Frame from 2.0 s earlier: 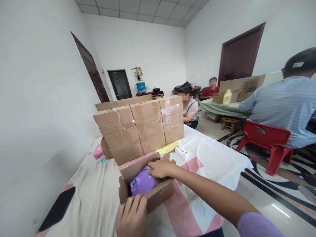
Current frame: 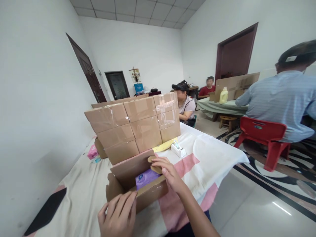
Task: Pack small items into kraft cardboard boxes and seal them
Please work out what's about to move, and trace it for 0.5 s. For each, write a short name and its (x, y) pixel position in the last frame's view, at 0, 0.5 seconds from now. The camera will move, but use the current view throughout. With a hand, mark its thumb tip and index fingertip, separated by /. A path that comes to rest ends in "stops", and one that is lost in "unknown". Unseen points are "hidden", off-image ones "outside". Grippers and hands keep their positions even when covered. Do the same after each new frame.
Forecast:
left hand: (134, 197)/(135, 193) (122, 193)/(114, 182)

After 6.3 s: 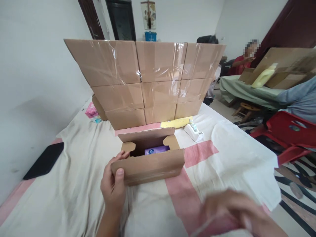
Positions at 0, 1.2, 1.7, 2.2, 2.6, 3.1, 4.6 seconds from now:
left hand: (121, 167)/(121, 155) (157, 168)/(154, 149) stops
right hand: (219, 189)/(207, 175) (201, 130)/(200, 132) (194, 126)/(195, 129) unknown

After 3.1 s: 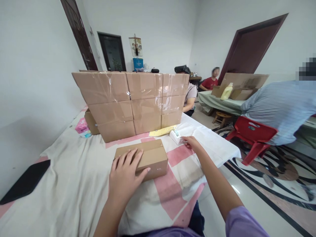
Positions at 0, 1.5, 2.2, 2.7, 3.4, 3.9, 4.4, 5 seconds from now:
kraft cardboard box: (143, 160) (143, 159) (143, 159) (143, 158) (144, 158) (150, 163) (146, 160) (150, 165)
piece of clear tape: hidden hidden hidden hidden (175, 144) (152, 145) (150, 148) (155, 153)
left hand: (144, 166)/(141, 151) (146, 166)/(141, 152) (146, 165)/(142, 151) (146, 164)/(141, 150) (150, 162)/(142, 150) (154, 170)/(151, 153) (156, 165)/(152, 151) (161, 176)/(154, 154)
right hand: (181, 137)/(184, 140) (181, 136)/(182, 139) (181, 137)/(183, 140) (180, 139)/(182, 141) (174, 138)/(177, 142) (148, 144)/(154, 147) (144, 148)/(151, 149) (171, 151)/(178, 143)

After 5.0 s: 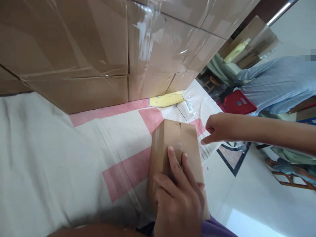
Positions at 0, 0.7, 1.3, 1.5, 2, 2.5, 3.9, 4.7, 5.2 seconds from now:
kraft cardboard box: (175, 165) (180, 151) (176, 146) (171, 144) (160, 159) (161, 161) (161, 157) stops
small blue-bordered label: hidden hidden (182, 108) (195, 111) (178, 132) (179, 133) (180, 113) (190, 120) (196, 124)
left hand: (197, 183)/(185, 153) (182, 172)/(184, 150) (175, 162)/(180, 151) (169, 166)/(176, 148) (154, 191)/(171, 161) (154, 187)/(168, 168) (161, 174)/(172, 163) (163, 181)/(167, 167) unknown
right hand: (199, 141)/(215, 134) (164, 98)/(161, 99) (182, 107)/(181, 110) (197, 116)/(199, 117) (185, 133)/(189, 135) (183, 132)/(182, 127) (182, 112)/(180, 111) (187, 117)/(192, 115) (202, 119)/(201, 120)

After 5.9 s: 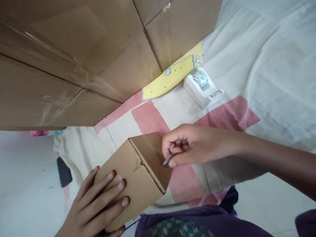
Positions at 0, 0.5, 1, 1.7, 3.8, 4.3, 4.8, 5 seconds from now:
kraft cardboard box: (134, 176) (136, 177) (142, 177) (142, 180) hidden hidden hidden hidden
small blue-bordered label: (167, 160) (161, 151) (159, 150) (165, 162) hidden hidden hidden hidden
left hand: (118, 216)/(126, 203) (113, 211)/(126, 202) (113, 214)/(124, 208) (114, 216)/(123, 212) unknown
right hand: (171, 167)/(173, 164) (160, 158)/(160, 147) (158, 155)/(146, 137) (169, 170)/(152, 143) unknown

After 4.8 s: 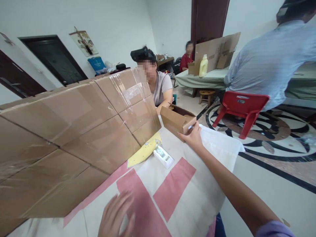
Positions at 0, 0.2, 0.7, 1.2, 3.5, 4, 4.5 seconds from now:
kraft cardboard box: (177, 120) (179, 124) (183, 118) (185, 117) (151, 125) (151, 125) hidden
left hand: (134, 199)/(140, 185) (169, 143)/(170, 131) (178, 120)/(180, 114) (182, 121)/(182, 122) unknown
right hand: (178, 135)/(196, 122) (185, 128)/(197, 116) (189, 124)/(187, 121) (189, 124)/(186, 121) unknown

